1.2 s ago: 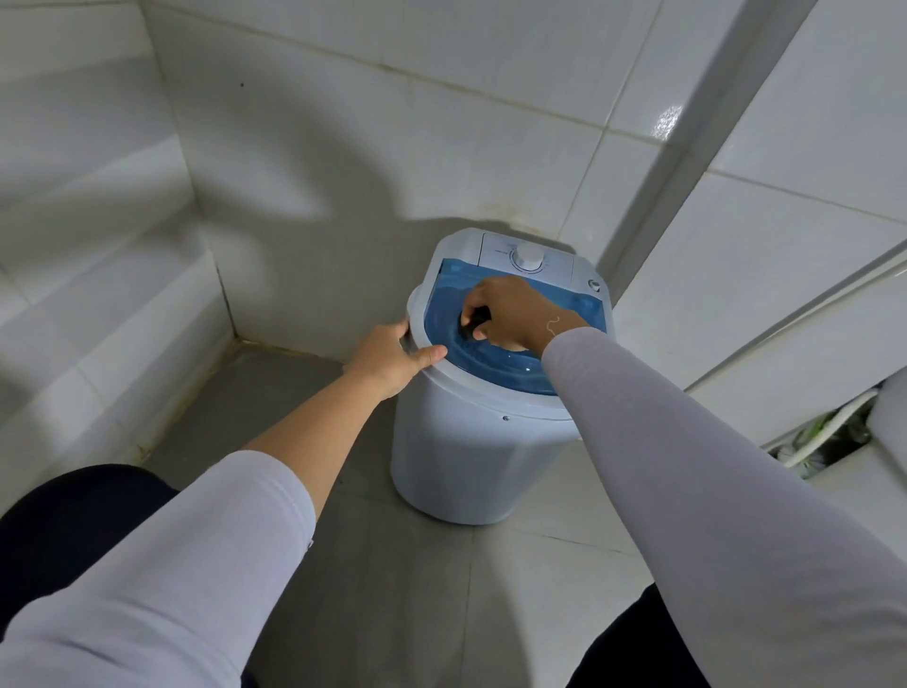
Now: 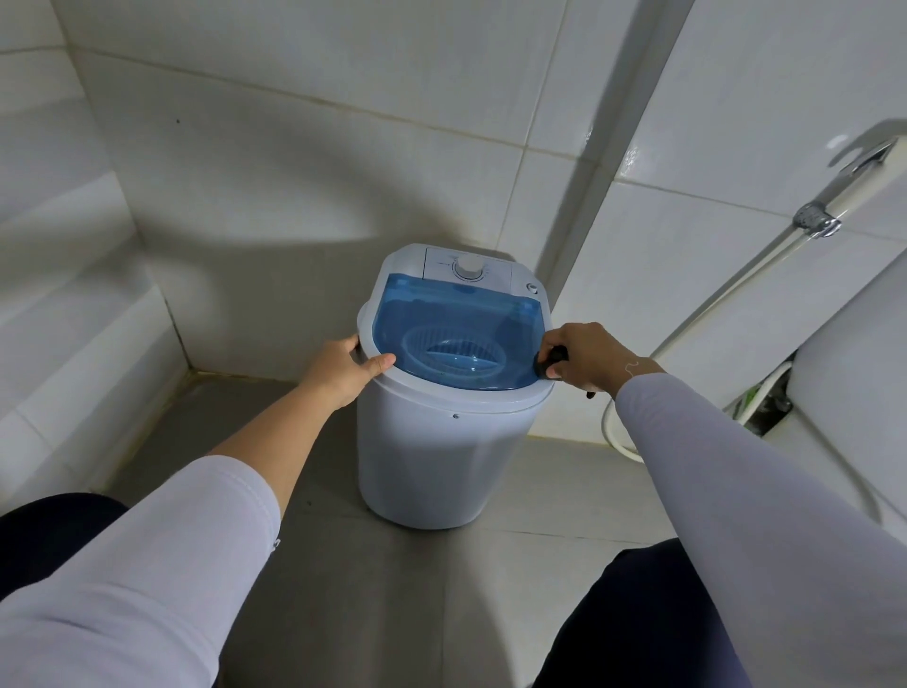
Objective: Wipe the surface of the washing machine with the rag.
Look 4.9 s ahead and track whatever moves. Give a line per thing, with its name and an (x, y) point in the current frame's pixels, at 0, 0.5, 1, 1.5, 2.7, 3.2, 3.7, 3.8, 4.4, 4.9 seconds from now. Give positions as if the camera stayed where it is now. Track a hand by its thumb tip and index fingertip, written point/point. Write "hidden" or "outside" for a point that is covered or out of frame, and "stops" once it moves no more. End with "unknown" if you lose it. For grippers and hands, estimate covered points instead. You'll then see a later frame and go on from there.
dark gray and red rag: (553, 360) (418, 323) (379, 350) (414, 372) (541, 377) (578, 379) (464, 331) (460, 332) (446, 327) (448, 335)
left hand: (396, 353)/(373, 332) (350, 302)/(340, 304) (376, 312)/(367, 309) (371, 307)/(364, 302) (410, 354)/(367, 314) (416, 355)/(365, 314) (413, 355)/(367, 313) (421, 358)/(373, 316) (413, 356)/(361, 313) (411, 355)/(362, 312)
right hand: (548, 367)/(541, 362) (415, 332)/(401, 324) (367, 357)/(357, 345) (414, 379)/(396, 369) (547, 385)/(529, 374) (587, 386)/(570, 378) (473, 348)/(451, 317) (467, 352)/(448, 318) (453, 346)/(429, 292) (452, 359)/(442, 326)

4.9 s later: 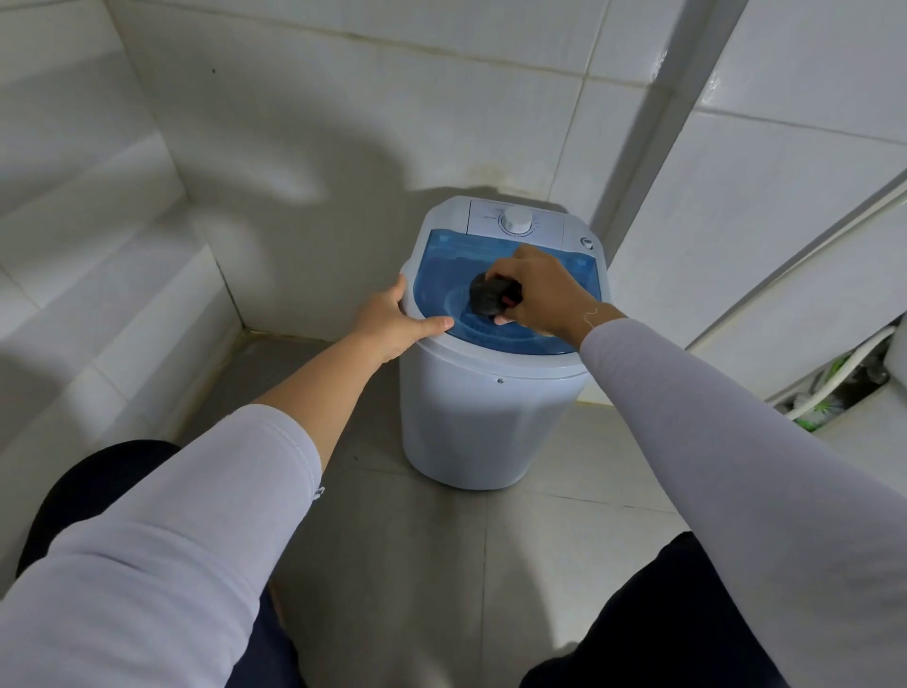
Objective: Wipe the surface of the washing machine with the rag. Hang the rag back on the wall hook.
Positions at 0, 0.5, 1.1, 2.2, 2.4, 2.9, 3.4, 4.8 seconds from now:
dark gray and red rag: (493, 295) (517, 300) (498, 286) (511, 273) (510, 266) (393, 137) (339, 120) outside
left hand: (453, 317)/(402, 271) (454, 316)/(403, 270) (452, 316)/(401, 270) (502, 293)/(484, 273) (484, 242)/(476, 245) (372, 80)/(374, 81) (297, 27)/(309, 58) unknown
right hand: (496, 321)/(486, 285) (534, 295)/(503, 284) (506, 291)/(491, 270) (525, 268)/(521, 235) (522, 251)/(515, 214) (441, 86)/(441, 113) (325, 36)/(311, 32) unknown

